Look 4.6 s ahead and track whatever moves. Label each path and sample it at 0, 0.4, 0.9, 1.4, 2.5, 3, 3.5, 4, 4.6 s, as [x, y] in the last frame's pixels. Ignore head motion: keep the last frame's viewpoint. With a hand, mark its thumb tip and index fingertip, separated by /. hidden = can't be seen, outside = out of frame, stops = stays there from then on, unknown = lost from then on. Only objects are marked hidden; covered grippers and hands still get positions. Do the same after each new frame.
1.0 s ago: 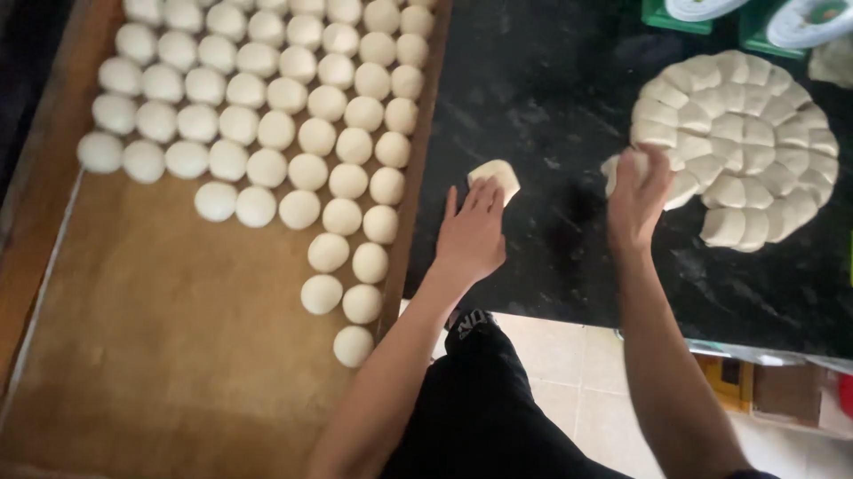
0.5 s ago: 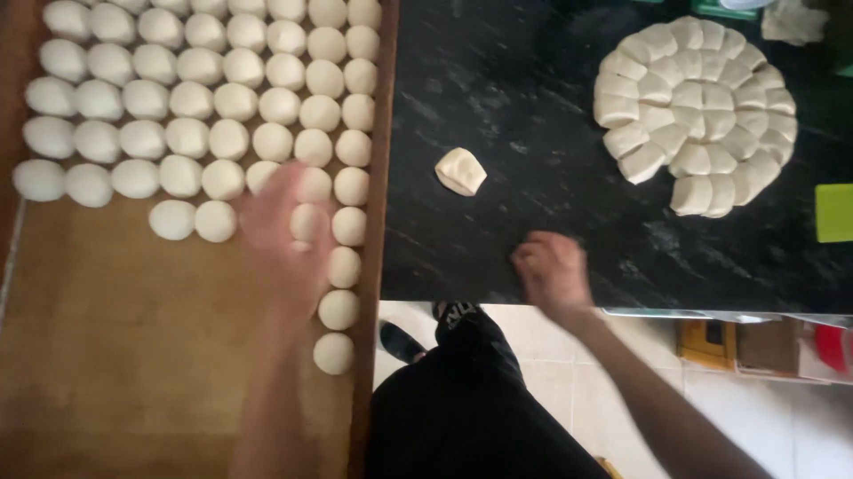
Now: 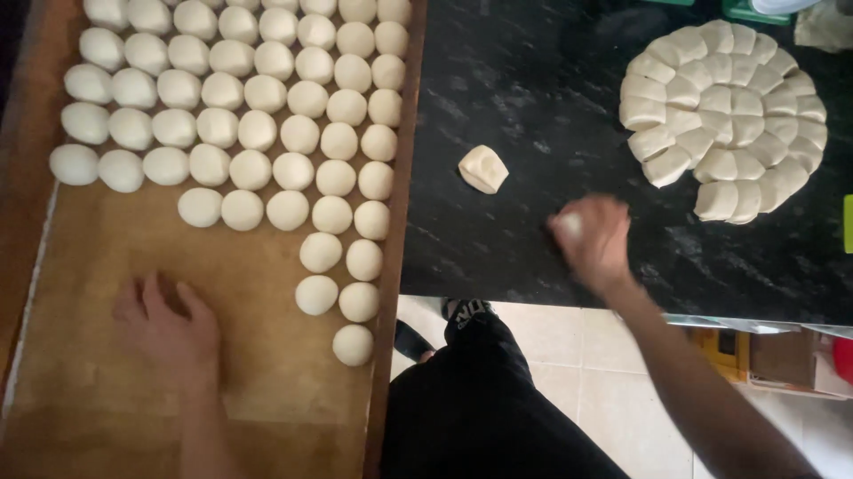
white dough piece: [574, 226] [565, 230] [588, 172] [571, 160] [273, 253] stops
white dough piece: [482, 169] [482, 169] [482, 169] [482, 169] [472, 167] [564, 209] [553, 176] [547, 144] [521, 179]
right hand: [550, 216]/[558, 215] [542, 217]/[552, 215] [559, 165]/[570, 163] [549, 155]/[568, 149] [459, 146]/[459, 130] [537, 201]/[563, 188] [525, 171]/[540, 165] [517, 139]/[532, 139] [501, 165]/[511, 163]

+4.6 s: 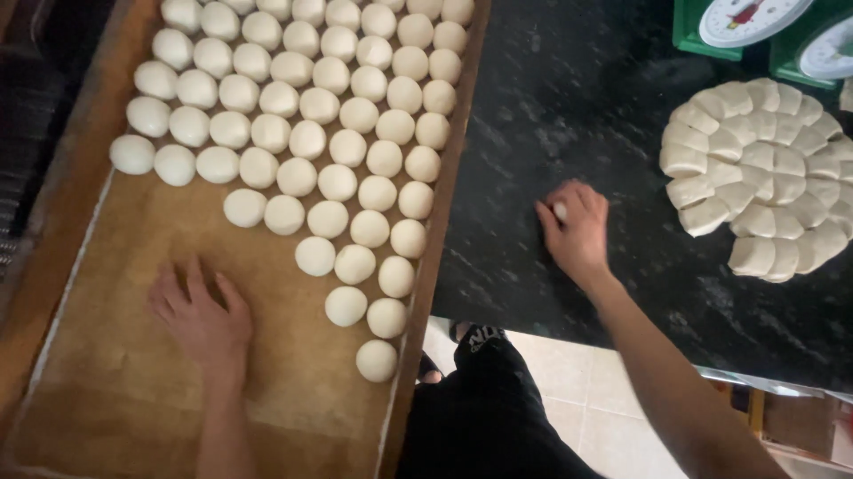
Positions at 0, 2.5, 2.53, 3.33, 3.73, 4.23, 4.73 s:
white dough piece: [562, 213] [199, 213] stops
elongated white dough piece: [752, 257] [752, 257] [752, 257] [666, 296] [503, 273] stops
white dough piece: [784, 259] [784, 259] [784, 259] [715, 334] [646, 309] [627, 282] [589, 242]
right hand: [545, 197]/[555, 196] [770, 279]/[765, 284] [766, 273]/[758, 279] [707, 309]/[700, 297] [626, 293]/[639, 282] [593, 268]/[605, 267] [559, 229]/[575, 233]

